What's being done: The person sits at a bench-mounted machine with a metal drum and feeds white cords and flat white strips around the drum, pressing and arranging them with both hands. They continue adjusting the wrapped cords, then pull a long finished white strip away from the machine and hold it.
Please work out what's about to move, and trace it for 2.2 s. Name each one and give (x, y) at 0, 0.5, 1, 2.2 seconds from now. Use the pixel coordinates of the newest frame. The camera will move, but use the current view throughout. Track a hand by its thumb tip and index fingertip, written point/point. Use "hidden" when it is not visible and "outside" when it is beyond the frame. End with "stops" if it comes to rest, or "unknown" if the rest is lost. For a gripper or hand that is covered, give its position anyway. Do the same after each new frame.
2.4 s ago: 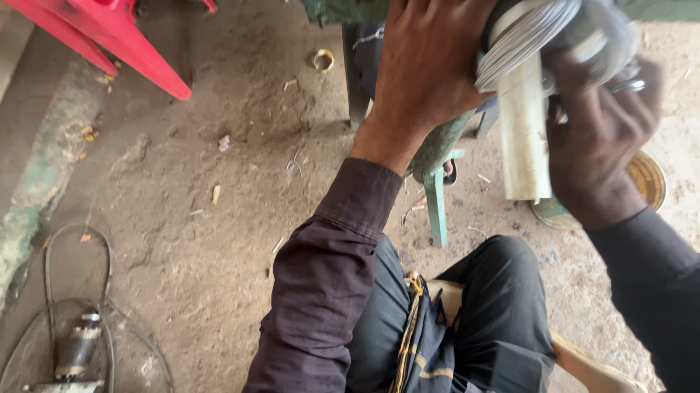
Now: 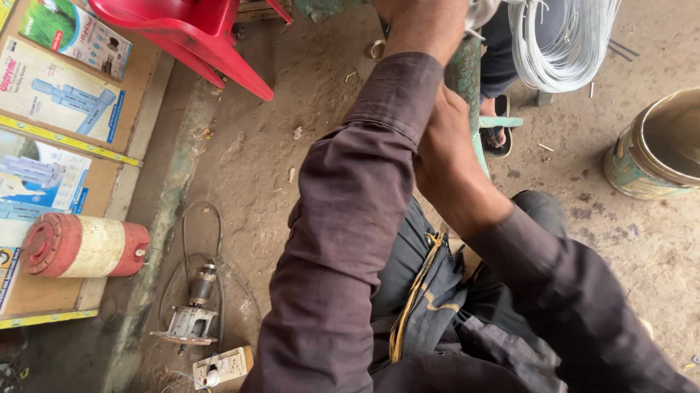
long flat white strip: hidden (425, 64) (421, 346) (668, 89)
right hand: (422, 74)/(401, 84) (413, 73)/(387, 82) (524, 352)/(521, 354) outside

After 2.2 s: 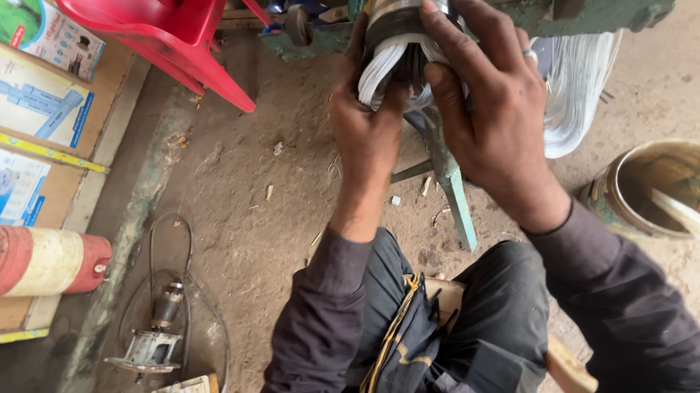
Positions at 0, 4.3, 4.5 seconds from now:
metal drum with black rim: (407, 16) hidden (427, 32)
looped bundle of white cords: (399, 71) (429, 81) (432, 70)
left hand: (413, 72)/(374, 15) (405, 85)/(370, 42) (411, 84)/(368, 38)
right hand: (435, 64)/(436, 6) (400, 60)/(406, 48) unknown

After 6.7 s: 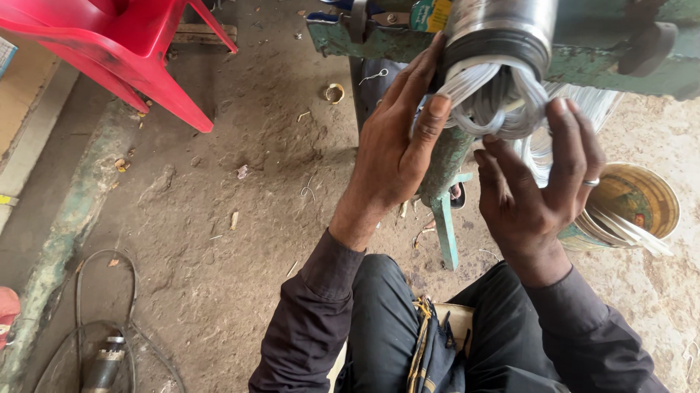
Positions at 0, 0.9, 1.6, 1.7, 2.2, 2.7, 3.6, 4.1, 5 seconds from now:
looped bundle of white cords: (490, 96) (486, 97) (489, 99) (489, 98) (489, 98) (489, 97) (497, 99) (496, 100) (513, 105)
left hand: (433, 110)/(431, 49) (443, 153)/(464, 133) (448, 164)/(469, 144) (448, 161)/(472, 142) (452, 131)/(460, 115) (449, 121)/(449, 115) (448, 115)/(447, 118) (447, 114)/(456, 106) (464, 126)/(465, 122)
right hand: (481, 158)/(490, 142) (477, 145)/(484, 132) (483, 144)/(482, 127) (484, 145)/(483, 129) (474, 144)/(491, 125) (477, 135)/(502, 127) (496, 138)/(514, 140) (486, 141)/(511, 129) (509, 138)/(529, 139)

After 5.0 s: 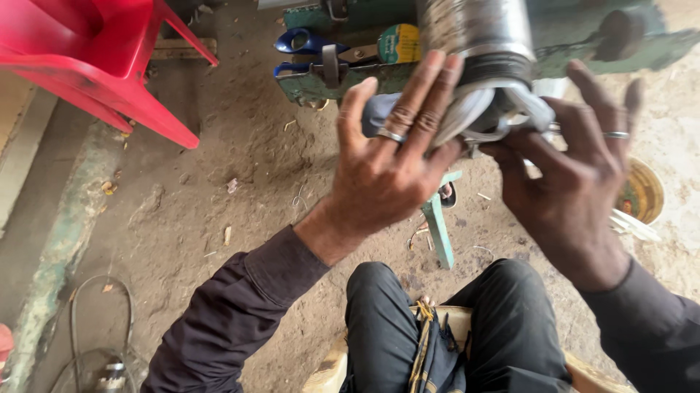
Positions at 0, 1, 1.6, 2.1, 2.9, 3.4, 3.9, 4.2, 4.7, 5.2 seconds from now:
metal drum with black rim: (478, 39) (475, 20) (475, 28) (475, 20) (476, 34) (476, 35) (477, 39) (478, 40) (477, 50) (479, 44)
looped bundle of white cords: (492, 112) (479, 113) (483, 116) (476, 111) (489, 108) (485, 109) (485, 110) (486, 110) (482, 115) (487, 109)
left hand: (445, 137)/(445, 132) (437, 143)/(458, 120) (440, 138)/(431, 139) (444, 139)/(431, 139) (452, 134)/(453, 131) (448, 129)/(451, 131) (448, 125)/(454, 122) (450, 130)/(462, 128) (449, 133)/(456, 129) (449, 128)/(458, 123)
right hand: (490, 145)/(510, 145) (476, 149)/(476, 140) (487, 140)/(499, 145) (476, 148)/(490, 135) (477, 156)/(499, 130) (480, 145)/(497, 132) (474, 142)/(493, 133) (475, 160)/(494, 134) (468, 150)/(486, 131) (480, 149)/(494, 134)

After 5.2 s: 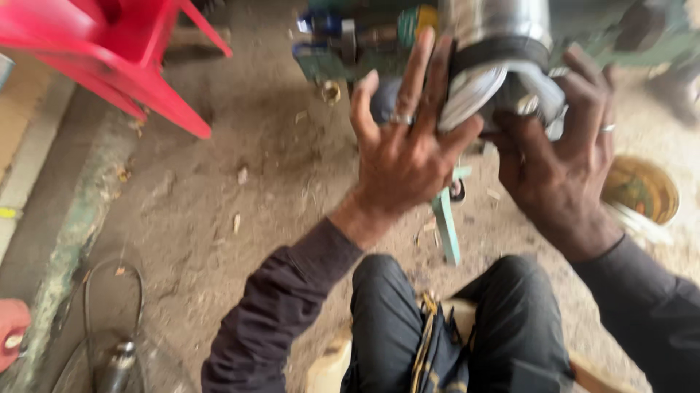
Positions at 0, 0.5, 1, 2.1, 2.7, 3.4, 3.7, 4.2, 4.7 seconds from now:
metal drum with black rim: (495, 31) (512, 15) (502, 17) (505, 26) (504, 15) (514, 17) (499, 7) stops
looped bundle of white cords: (501, 96) (511, 103) (514, 101) (515, 112) (527, 102) (527, 102) (510, 111) (531, 103) (531, 103)
left hand: (462, 115)/(471, 110) (532, 13)/(553, 12) (539, 18)/(561, 32) (540, 18)/(559, 32) (537, 11)/(556, 30) (543, 18)/(558, 34) (538, 11)/(561, 27) (532, 9)/(555, 26) (536, 15)/(558, 28)
right hand: (492, 138)/(507, 123) (517, 148)/(529, 133) (538, 118)/(549, 112) (502, 150)/(492, 135) (580, 204)/(610, 180) (572, 169)/(620, 129) (484, 182)/(496, 154) (620, 148)/(607, 158) outside/(623, 217)

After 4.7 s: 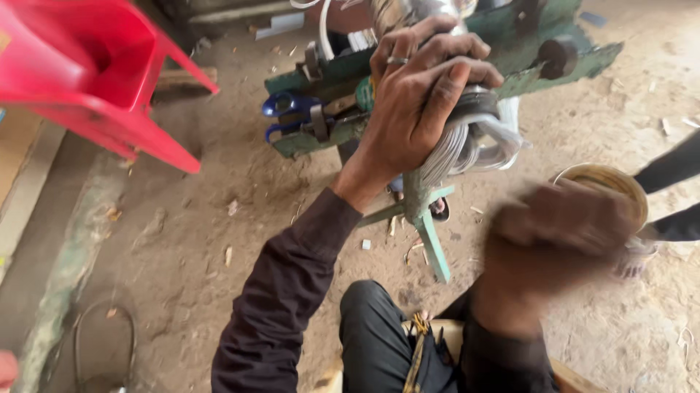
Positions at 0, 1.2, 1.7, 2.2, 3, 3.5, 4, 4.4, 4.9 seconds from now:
long flat white strip: (602, 234) (602, 234) (602, 234) (602, 234) (587, 239) (579, 241) (578, 347) (526, 265) (533, 276)
metal drum with black rim: (440, 57) (443, 53) (446, 97) (459, 100) (435, 103) (439, 122) stops
left hand: (463, 75)/(490, 79) (464, 67)/(496, 80) (429, 101)/(431, 81) (453, 93)/(476, 81) (403, 96)/(443, 85) (474, 316)/(469, 257) (506, 307)/(525, 284) (482, 283)/(468, 253) (509, 219)/(500, 206)
right hand: (619, 206)/(562, 243) (669, 316)/(611, 287) (621, 251)/(558, 250) (556, 270)/(540, 278) unknown

